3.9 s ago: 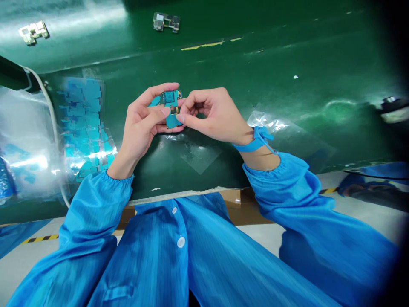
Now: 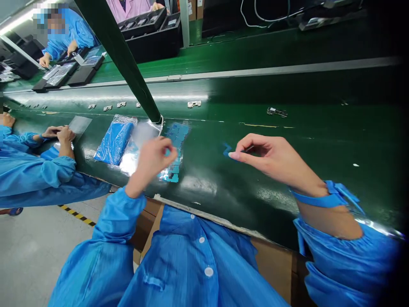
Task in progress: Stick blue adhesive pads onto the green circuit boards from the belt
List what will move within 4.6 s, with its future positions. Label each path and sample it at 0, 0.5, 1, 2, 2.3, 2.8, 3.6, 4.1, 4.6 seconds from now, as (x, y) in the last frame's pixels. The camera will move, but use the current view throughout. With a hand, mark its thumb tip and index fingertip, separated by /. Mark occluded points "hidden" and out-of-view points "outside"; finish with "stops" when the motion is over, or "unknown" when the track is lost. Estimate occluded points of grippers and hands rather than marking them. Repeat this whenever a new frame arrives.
small circuit board: hidden hidden (221, 142) (231, 150) stops
blue adhesive pad: (227, 150) (237, 147) (242, 140) (233, 149) stops
left hand: (171, 151)/(167, 155) (133, 121)/(130, 114) (229, 135)/(228, 129) (236, 147)/(235, 137) (230, 141)/(237, 141) (233, 141)/(240, 142) stops
right hand: (227, 157)/(236, 158) (238, 150)/(238, 151) (242, 146)/(246, 145) (232, 156)/(237, 158) (232, 158)/(238, 159) (234, 157)/(239, 160) (230, 157)/(240, 160) stops

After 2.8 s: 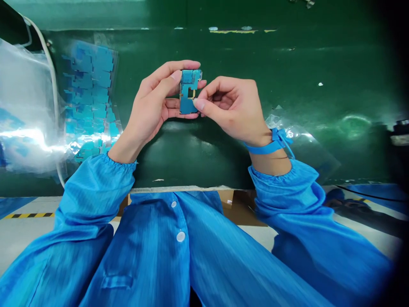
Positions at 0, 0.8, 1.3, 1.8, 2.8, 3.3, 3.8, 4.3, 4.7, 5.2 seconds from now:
small circuit board: (189, 91) (191, 92) (191, 93) (191, 93) (195, 91) (197, 90) (195, 76) (197, 83) (190, 92) (189, 88)
blue adhesive pad: (188, 93) (189, 94) (189, 94) (190, 95) (194, 92) (196, 91) (193, 78) (196, 82) (190, 94) (189, 89)
left hand: (187, 68)/(199, 68) (187, 71)/(201, 70) (187, 70)/(200, 70) (189, 68)/(201, 71) (198, 86)/(199, 69) (203, 96)/(199, 69) (197, 106)/(188, 52) (206, 90)/(195, 60) (200, 84)/(197, 77) (196, 73)/(193, 68)
right hand: (192, 104)/(200, 106) (186, 106)/(202, 107) (188, 103)/(202, 106) (187, 106)/(203, 106) (191, 108)/(200, 109) (193, 106)/(201, 107) (215, 75)/(208, 85) (195, 95)/(201, 106) (190, 103)/(196, 113) (190, 101)/(192, 110)

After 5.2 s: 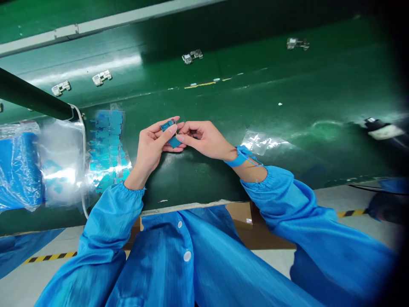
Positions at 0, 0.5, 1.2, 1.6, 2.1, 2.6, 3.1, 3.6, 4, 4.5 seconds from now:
small circuit board: (171, 134) (157, 67) stops
blue adhesive pad: (171, 135) (157, 67) stops
strip of blue adhesive pads: hidden hidden hidden (106, 159) (171, 155) (193, 129) (212, 136) (212, 136) (212, 136) (206, 133)
strip of blue adhesive pads: hidden hidden hidden hidden (148, 156) (158, 140) (157, 158) (155, 153) (112, 159) (112, 151)
small circuit board: hidden hidden hidden hidden outside (36, 174) (119, 199) (95, 213) (90, 216) (84, 211)
left hand: (175, 124)/(176, 117) (139, 110)/(146, 111) outside unknown
right hand: (175, 139)/(180, 143) (158, 107)/(163, 110) (158, 120)/(168, 128) (119, 162)/(114, 149) (179, 168)/(169, 150) (203, 155)/(201, 137) (151, 191)/(152, 161) (156, 185)/(150, 156) (117, 174)/(112, 147) (228, 140)/(214, 131)

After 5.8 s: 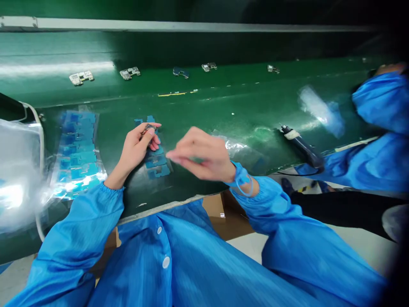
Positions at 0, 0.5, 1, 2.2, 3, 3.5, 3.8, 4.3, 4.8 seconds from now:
small circuit board: (149, 130) hidden hidden (146, 133) (153, 137) stops
blue adhesive pad: hidden (161, 120) (150, 123) (153, 129) (152, 137) stops
right hand: (170, 158)/(165, 157) (178, 133)/(184, 125) (150, 144)/(154, 137) (155, 139)/(161, 138) (154, 146)/(161, 144) stops

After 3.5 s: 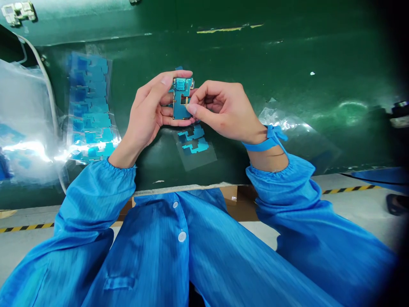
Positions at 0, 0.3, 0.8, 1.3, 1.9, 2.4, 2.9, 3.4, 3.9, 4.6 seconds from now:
small circuit board: (183, 98) (183, 98) (183, 99) (184, 99) (184, 98) (184, 100) (185, 100) (185, 100) (185, 98) (181, 83)
blue adhesive pad: (181, 99) (182, 99) (182, 100) (183, 100) (182, 100) (183, 101) (184, 101) (184, 101) (184, 99) (180, 84)
left hand: (178, 73)/(190, 76) (180, 74)/(191, 77) (178, 73)/(190, 77) (175, 72)/(193, 77) (179, 75)/(193, 77) (184, 80)/(190, 78) (193, 93)/(189, 76) (187, 88)/(190, 76) (183, 99)/(189, 73) (189, 101)/(175, 59)
right hand: (185, 111)/(193, 112) (185, 111)/(195, 111) (183, 110)/(195, 112) (184, 111)/(195, 112) (182, 113)/(193, 114) (184, 115)/(193, 113) (187, 113)/(194, 113) (185, 113)/(193, 113) (182, 114)/(194, 112) (196, 92)/(195, 103)

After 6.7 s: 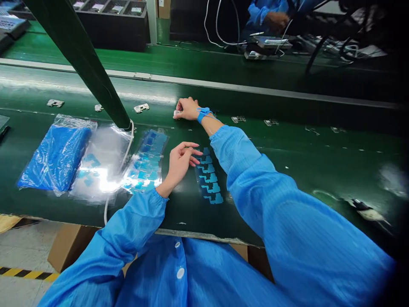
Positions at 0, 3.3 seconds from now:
small circuit board: (177, 113) (207, 159)
left hand: (192, 148)/(196, 147) (219, 156)/(222, 154)
right hand: (174, 118)/(177, 112) (237, 165)/(239, 162)

